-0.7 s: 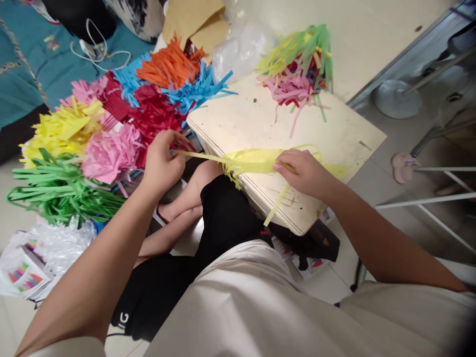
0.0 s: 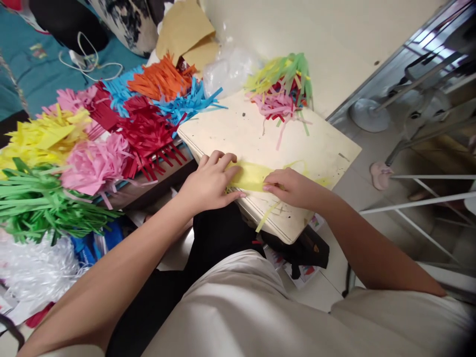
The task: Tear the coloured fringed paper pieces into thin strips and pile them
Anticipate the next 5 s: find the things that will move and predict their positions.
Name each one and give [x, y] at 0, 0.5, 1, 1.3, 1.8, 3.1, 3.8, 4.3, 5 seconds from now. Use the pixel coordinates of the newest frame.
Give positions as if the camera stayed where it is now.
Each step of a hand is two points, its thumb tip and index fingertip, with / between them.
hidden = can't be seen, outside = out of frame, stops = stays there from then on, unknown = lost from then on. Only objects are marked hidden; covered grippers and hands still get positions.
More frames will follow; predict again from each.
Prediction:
yellow fringed paper piece: [252, 177] [257, 181] [252, 178] [251, 176] [253, 176] [263, 178] [261, 177] [260, 177] [258, 174]
left hand: [246, 196]/[241, 172] [253, 204]/[246, 194] [239, 180]/[236, 183] [236, 171]/[233, 178] [242, 179]/[232, 176] [270, 209]/[261, 179] [268, 213]/[261, 182] [264, 212]/[257, 183] [263, 211]/[259, 185]
right hand: [263, 187]/[277, 193] [269, 188]/[273, 195] [266, 175]/[278, 182] [265, 171]/[276, 180] [264, 170]/[274, 179] [265, 169]/[272, 180] [264, 169]/[271, 178] [264, 169]/[271, 178] [274, 187]/[263, 174]

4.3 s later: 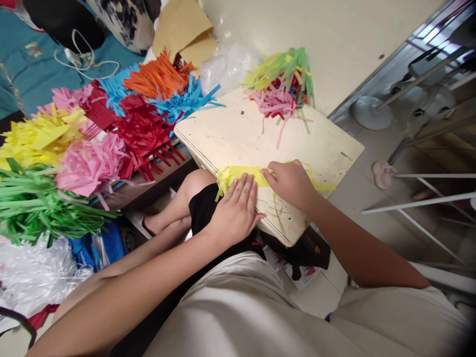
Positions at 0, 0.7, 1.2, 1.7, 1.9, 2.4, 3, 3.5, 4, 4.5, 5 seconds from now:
yellow fringed paper piece: [259, 178] [257, 174] [259, 179] [250, 181] [252, 181] [249, 181] [248, 180] [248, 180] [260, 181] [247, 179] [245, 180]
left hand: [263, 213]/[256, 183] [262, 213]/[258, 185] [239, 199]/[249, 188] [237, 185]/[234, 190] [235, 179]/[232, 185] [230, 176]/[226, 179] [228, 172]/[222, 180] [230, 174]/[233, 170] [248, 204]/[250, 182] [231, 193]/[239, 187] [213, 170]/[220, 169]
right hand: [264, 169]/[270, 179] [273, 188]/[262, 174] [269, 199]/[264, 189] [262, 187]/[263, 192] [266, 183]/[269, 189] [267, 180]/[273, 187] [268, 180]/[272, 187] [267, 180]/[271, 188] [275, 175]/[279, 177] [265, 191]/[253, 189] [264, 186]/[257, 190]

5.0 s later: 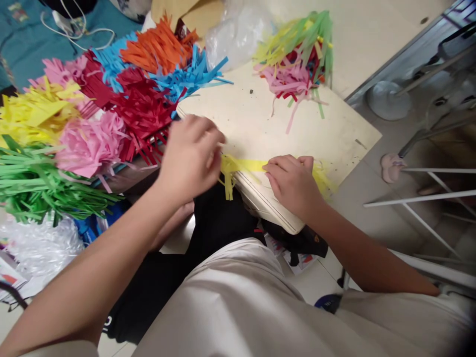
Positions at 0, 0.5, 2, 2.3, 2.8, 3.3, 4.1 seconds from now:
left hand: [220, 153]/[227, 152] [235, 170]/[240, 175] [233, 164]/[236, 168] [232, 165]/[240, 164] [241, 166]/[243, 172] unknown
right hand: [273, 172]/[264, 176] [267, 174]/[265, 176] [275, 164]/[279, 171] [275, 163]/[275, 167] [270, 169]/[266, 173] [272, 165]/[270, 171] [277, 166]/[275, 168]

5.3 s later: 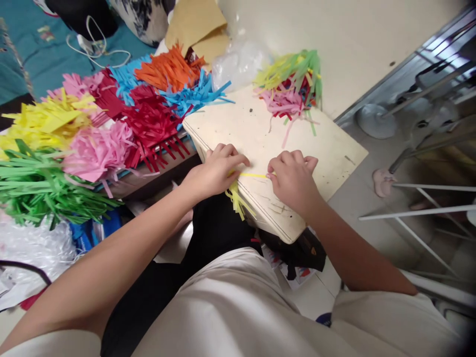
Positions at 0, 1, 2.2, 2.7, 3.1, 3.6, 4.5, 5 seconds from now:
yellow fringed paper piece: [254, 177] [258, 188] [178, 210] [170, 217] [167, 221] [166, 224] [170, 223] [162, 235]
left hand: [236, 171]/[246, 169] [246, 187]/[247, 189] [119, 193]/[121, 195] [146, 201]/[155, 195] [154, 200]/[171, 199] [159, 201]/[164, 200] [158, 198]/[173, 202] [153, 214]/[170, 212]
right hand: [274, 173]/[271, 175] [254, 187]/[256, 189] [158, 213]/[167, 204] [140, 202]/[154, 189] [139, 202]/[159, 190] [143, 204]/[161, 192] [143, 202]/[158, 191] [142, 213]/[162, 203]

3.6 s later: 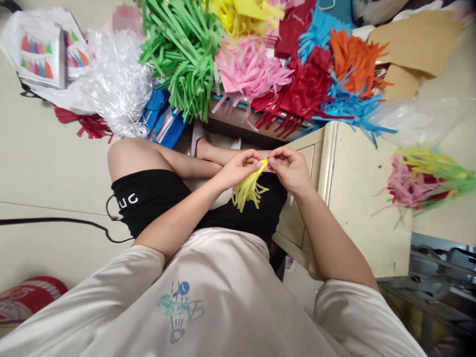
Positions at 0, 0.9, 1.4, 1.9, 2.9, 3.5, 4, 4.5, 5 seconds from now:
yellow fringed paper piece: [251, 184] [254, 187] [251, 193] [251, 195] [246, 209] [245, 213] [243, 211] [264, 178] [255, 187]
left hand: [267, 166]/[261, 164] [274, 166]/[265, 173] [265, 176]/[266, 181] [264, 181]/[265, 184] [260, 192]/[252, 195] [257, 196]/[253, 195] [257, 193]/[251, 194] [285, 162]/[279, 164] [279, 172]/[271, 177]
right hand: [266, 161]/[269, 158] [263, 158]/[268, 156] [268, 170]/[269, 170] [267, 170]/[265, 174] [275, 168]/[273, 168] [409, 133]/[407, 130] [405, 115]/[406, 115] [367, 128]/[368, 124] [278, 161]/[279, 151]

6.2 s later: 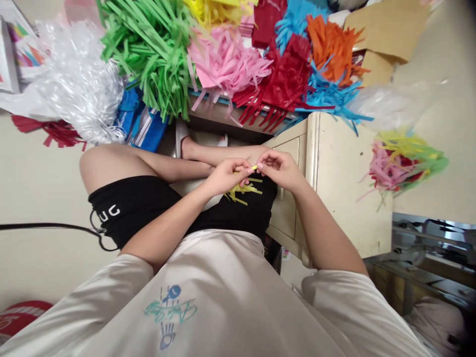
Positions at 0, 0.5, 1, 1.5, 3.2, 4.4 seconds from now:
yellow fringed paper piece: [242, 185] [245, 183] [245, 180] [244, 176] outside hidden
left hand: [262, 171]/[252, 175] [258, 173]/[249, 167] [253, 172]/[251, 170] [250, 169]/[246, 171] [221, 155]/[218, 154] [211, 51]/[211, 59]
right hand: [252, 167]/[259, 166] [249, 174]/[255, 168] [251, 170]/[257, 166] [256, 164]/[262, 163] [288, 140]/[300, 154] [266, 156]/[264, 154]

